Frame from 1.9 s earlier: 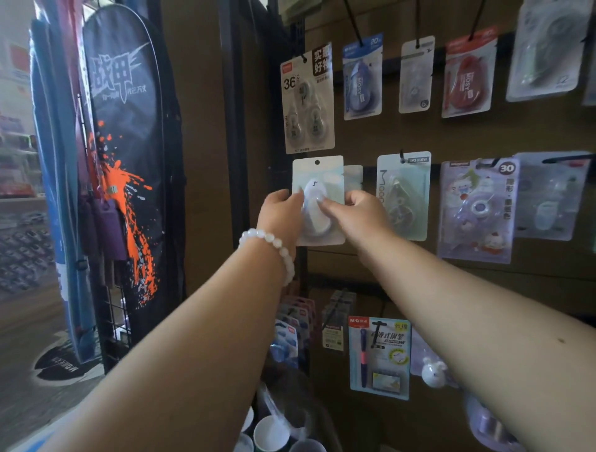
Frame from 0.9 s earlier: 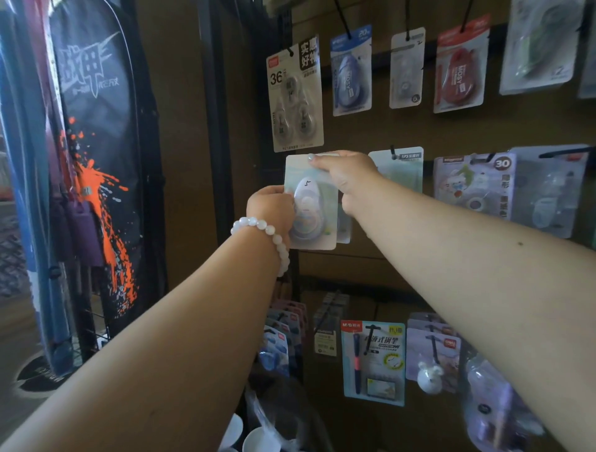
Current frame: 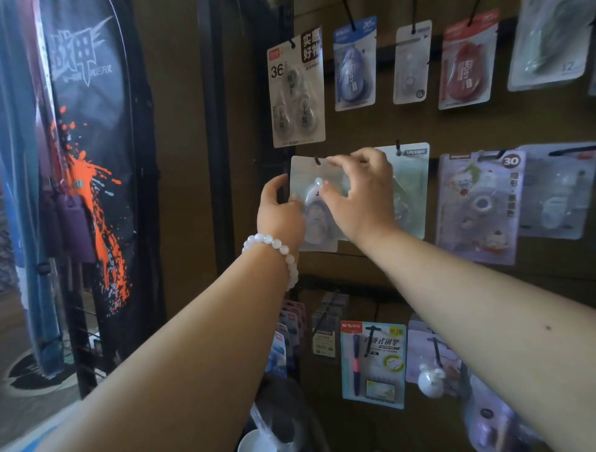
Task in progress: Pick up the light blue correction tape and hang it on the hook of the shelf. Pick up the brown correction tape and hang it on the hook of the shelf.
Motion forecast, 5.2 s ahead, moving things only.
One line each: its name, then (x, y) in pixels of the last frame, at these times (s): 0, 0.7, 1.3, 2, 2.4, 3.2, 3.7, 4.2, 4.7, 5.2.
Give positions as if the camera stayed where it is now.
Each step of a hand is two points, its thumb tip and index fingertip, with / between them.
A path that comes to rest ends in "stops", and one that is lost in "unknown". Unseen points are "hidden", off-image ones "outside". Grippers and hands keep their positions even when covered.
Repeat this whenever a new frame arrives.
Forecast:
light blue correction tape pack: (315, 205) (328, 190) (333, 197) stops
left hand: (298, 197)/(287, 174) (290, 231)/(292, 229) (347, 413)/(352, 418) outside outside outside outside outside outside outside
right hand: (321, 176)/(329, 158) (309, 206)/(323, 186) (385, 393)/(394, 409) outside outside outside outside outside outside outside

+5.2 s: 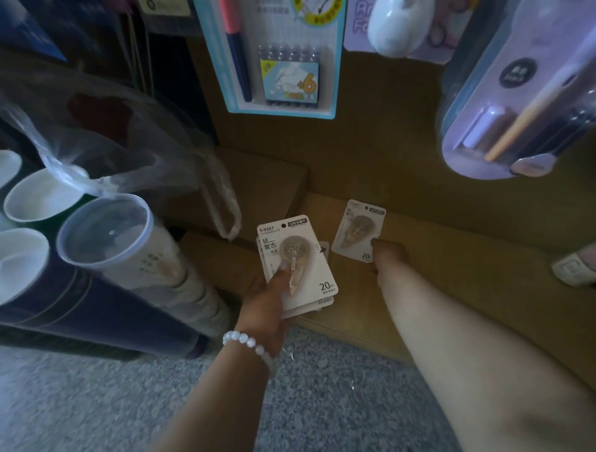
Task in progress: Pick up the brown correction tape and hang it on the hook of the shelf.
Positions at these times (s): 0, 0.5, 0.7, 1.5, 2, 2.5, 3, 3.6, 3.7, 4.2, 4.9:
pinkish-brown correction tape pack: (298, 309) (294, 313) (296, 313) (183, 238) hidden hidden hidden hidden hidden hidden hidden
beige-brown correction tape pack: (297, 263) (293, 266) (296, 267) (159, 284) hidden hidden hidden hidden hidden hidden hidden
beige-brown correction tape pack: (359, 231) (366, 214) (355, 206) (387, 293) hidden hidden hidden hidden hidden hidden hidden
left hand: (291, 263)/(294, 260) (290, 264)/(287, 261) (298, 258)/(287, 260) (283, 281)/(265, 250) unknown
right hand: (374, 240)/(373, 244) (377, 232)/(378, 234) (373, 231)/(374, 234) (383, 254)/(375, 293) unknown

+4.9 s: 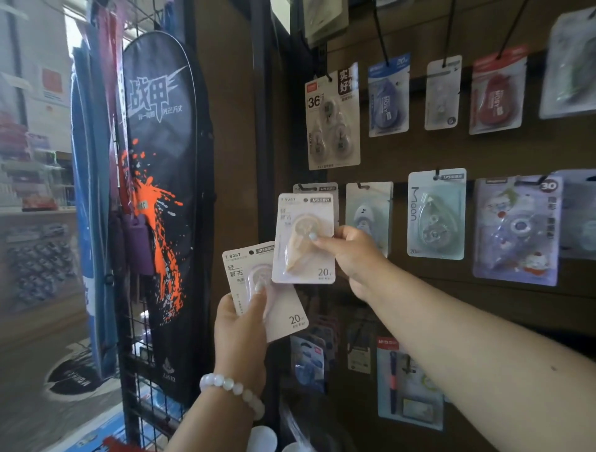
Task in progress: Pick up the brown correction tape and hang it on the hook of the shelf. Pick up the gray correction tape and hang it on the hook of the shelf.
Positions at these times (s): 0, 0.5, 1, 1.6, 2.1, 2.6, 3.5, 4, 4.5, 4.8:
pinkish-brown correction tape pack: (264, 293) (263, 303) (266, 299) (302, 230) (307, 224) (316, 218) (311, 218) stops
beige-brown correction tape pack: (304, 238) (295, 228) (316, 217) (316, 217) (316, 217) (316, 217) hidden hidden hidden hidden
left hand: (266, 280)/(262, 285) (262, 291)/(258, 296) (266, 288)/(263, 292) (271, 281)/(279, 282) (272, 294)/(283, 296) (277, 314)/(291, 318) outside outside outside outside
right hand: (309, 235)/(316, 234) (308, 220)/(319, 219) (314, 240)/(331, 242) (314, 238)/(318, 249) (320, 232)/(324, 239) (327, 251)/(327, 253) outside outside outside outside

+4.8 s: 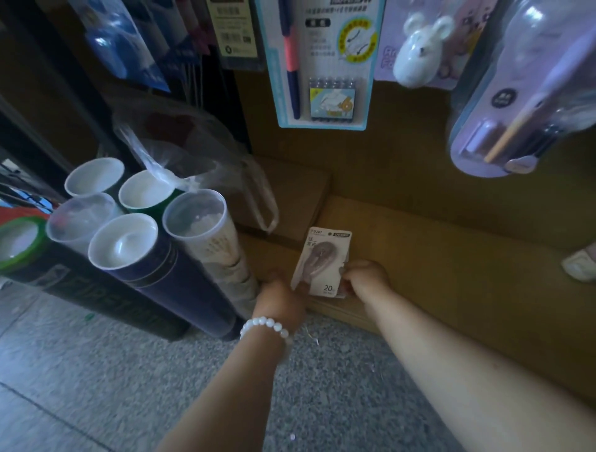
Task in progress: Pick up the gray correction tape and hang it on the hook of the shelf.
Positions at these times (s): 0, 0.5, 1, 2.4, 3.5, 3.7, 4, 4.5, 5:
pinkish-brown correction tape pack: (321, 262) (305, 287) (300, 289) (287, 225) hidden hidden hidden hidden hidden
gray-blue correction tape pack: (339, 283) (339, 283) (326, 257) (438, 278) hidden hidden hidden hidden hidden
left hand: (308, 274)/(279, 276) (301, 298)/(291, 300) (299, 293)/(289, 295) (302, 240)/(287, 236) unknown
right hand: (344, 273)/(340, 266) (360, 272)/(354, 283) (330, 273)/(330, 278) (388, 243)/(387, 254) unknown

